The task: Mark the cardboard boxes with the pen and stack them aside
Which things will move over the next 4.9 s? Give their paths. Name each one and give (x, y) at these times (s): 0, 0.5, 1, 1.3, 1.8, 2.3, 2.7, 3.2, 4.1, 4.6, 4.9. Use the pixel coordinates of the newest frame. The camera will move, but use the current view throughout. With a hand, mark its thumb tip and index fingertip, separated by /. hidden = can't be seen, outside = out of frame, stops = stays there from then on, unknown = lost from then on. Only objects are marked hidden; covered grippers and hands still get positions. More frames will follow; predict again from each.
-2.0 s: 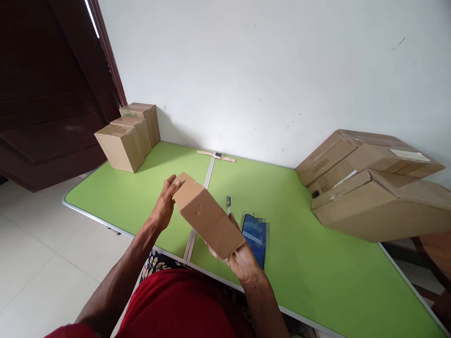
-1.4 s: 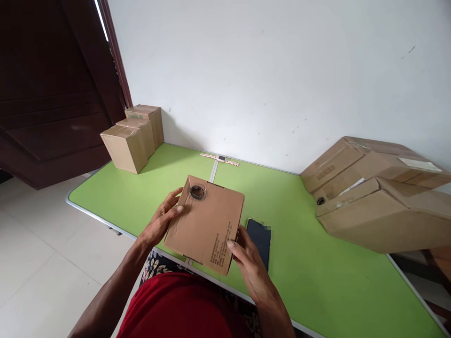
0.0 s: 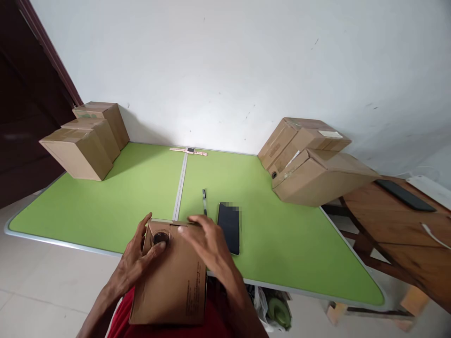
flat brown cardboard box with printed text: (171, 274) (172, 268) (175, 273) (173, 274) (171, 273) (172, 271) (175, 268) (173, 267) (175, 267) (186, 266) (184, 267)
black and clear pen: (204, 203) (203, 201) (197, 231) (187, 240) (181, 244) (188, 226) (209, 188) (195, 200) stops
smartphone in a clear case: (228, 228) (228, 228) (228, 228) (228, 228) (228, 228) (228, 228) (228, 228) (228, 228) (245, 247) (170, 245) (171, 245)
left hand: (163, 238)/(151, 216) (157, 254)/(154, 227) (162, 251)/(160, 226) (161, 252)/(159, 226) (161, 253)/(159, 227) (160, 252)/(159, 227) (159, 251)/(157, 227) (158, 250)/(157, 228) (160, 249)/(158, 228) (157, 259)/(164, 225) (151, 262)/(165, 223)
right hand: (184, 224)/(189, 219) (197, 199)/(202, 207) (187, 225)/(184, 224) (178, 235)/(173, 230) (175, 242)/(170, 237) (185, 225)/(185, 226) (208, 188)/(209, 197) (208, 205)/(217, 205) (243, 252)/(239, 239) (192, 234)/(163, 238) (192, 236)/(165, 240)

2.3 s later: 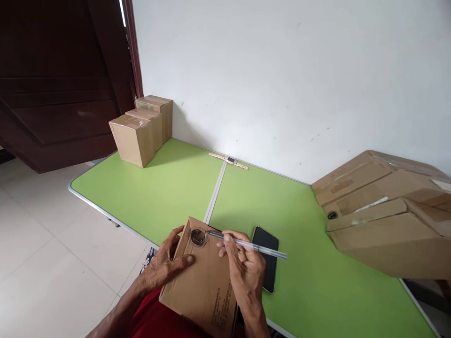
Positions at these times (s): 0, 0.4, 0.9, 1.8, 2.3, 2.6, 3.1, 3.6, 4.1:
flat brown cardboard box with printed text: (199, 279) (203, 276) (200, 275) (202, 275) (218, 281) stops
black and clear pen: (248, 245) (262, 207) (244, 215) stops
smartphone in a clear case: (266, 259) (266, 259) (266, 259) (292, 289) (211, 254) (211, 253) (209, 257) (212, 258) (214, 261)
left hand: (193, 255)/(191, 228) (192, 254)/(188, 227) (191, 252)/(187, 228) (192, 251)/(188, 228) (194, 262)/(197, 227) (189, 262)/(198, 226) (187, 264)/(196, 225) (192, 259)/(195, 226) (187, 265)/(195, 226)
right hand: (226, 237)/(222, 237) (249, 204)/(248, 215) (244, 222)/(253, 226) (289, 294)/(280, 275) (236, 251)/(201, 243) (234, 253)/(202, 246) (231, 256)/(202, 248) stops

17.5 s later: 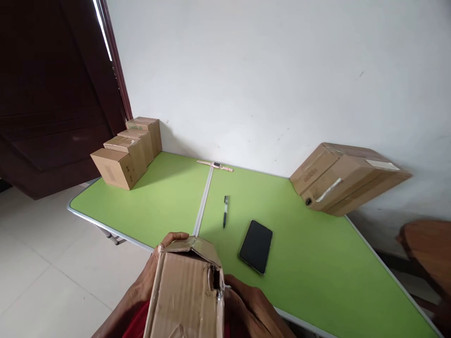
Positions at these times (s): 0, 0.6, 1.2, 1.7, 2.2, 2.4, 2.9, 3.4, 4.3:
black and clear pen: (225, 211) (225, 211) (248, 230) (304, 277) (269, 311) (268, 315) (236, 215) (228, 221) (228, 221)
smartphone in a clear case: (256, 246) (256, 246) (256, 246) (256, 246) (256, 246) (256, 246) (256, 246) (258, 240) (269, 261)
taped cardboard box with a torn corner: (187, 293) (179, 308) (180, 304) (179, 312) (181, 313) (180, 313) (178, 301) (175, 296) (178, 300)
left hand: (161, 247)/(187, 239) (199, 264)/(195, 244) (198, 261)/(200, 258) (188, 278)/(197, 256) (190, 278)/(198, 257) (190, 278)/(198, 256) (187, 273)/(193, 255) (183, 271)/(189, 254) (186, 267)/(193, 252)
right hand: (226, 308)/(215, 281) (203, 276)/(200, 282) unknown

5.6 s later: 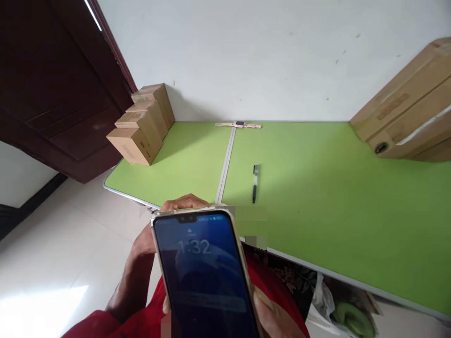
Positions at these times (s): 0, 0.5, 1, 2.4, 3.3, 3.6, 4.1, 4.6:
smartphone in a clear case: hidden (324, 213) (308, 187) stops
taped cardboard box with a torn corner: hidden (202, 269) (202, 260) (193, 224) (176, 179) (129, 177) (124, 163) hidden

